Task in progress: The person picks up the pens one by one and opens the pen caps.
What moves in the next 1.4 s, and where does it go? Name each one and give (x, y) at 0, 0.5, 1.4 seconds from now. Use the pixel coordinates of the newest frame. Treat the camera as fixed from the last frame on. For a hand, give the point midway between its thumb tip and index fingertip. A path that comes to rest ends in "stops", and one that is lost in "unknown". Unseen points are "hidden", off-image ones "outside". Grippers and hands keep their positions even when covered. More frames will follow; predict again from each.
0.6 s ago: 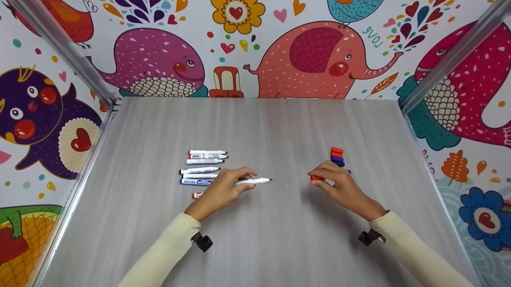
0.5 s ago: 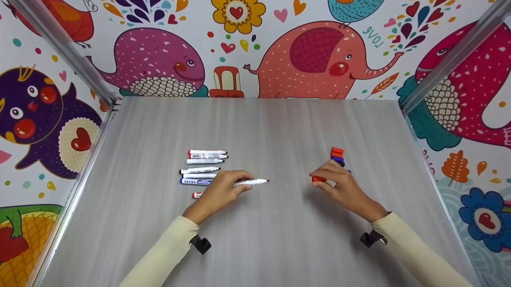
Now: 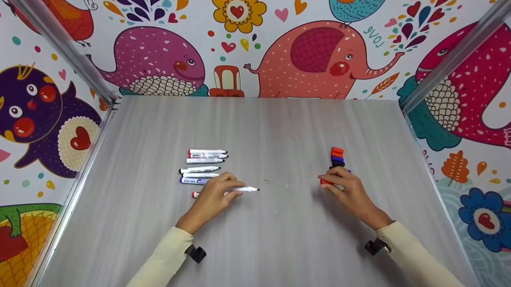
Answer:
white marker with red tip: (237, 189) (229, 195) (219, 199)
red pen cap: (327, 182) (331, 185) (340, 188)
left hand: (244, 194) (235, 201) (225, 203)
right hand: (320, 187) (329, 190) (338, 193)

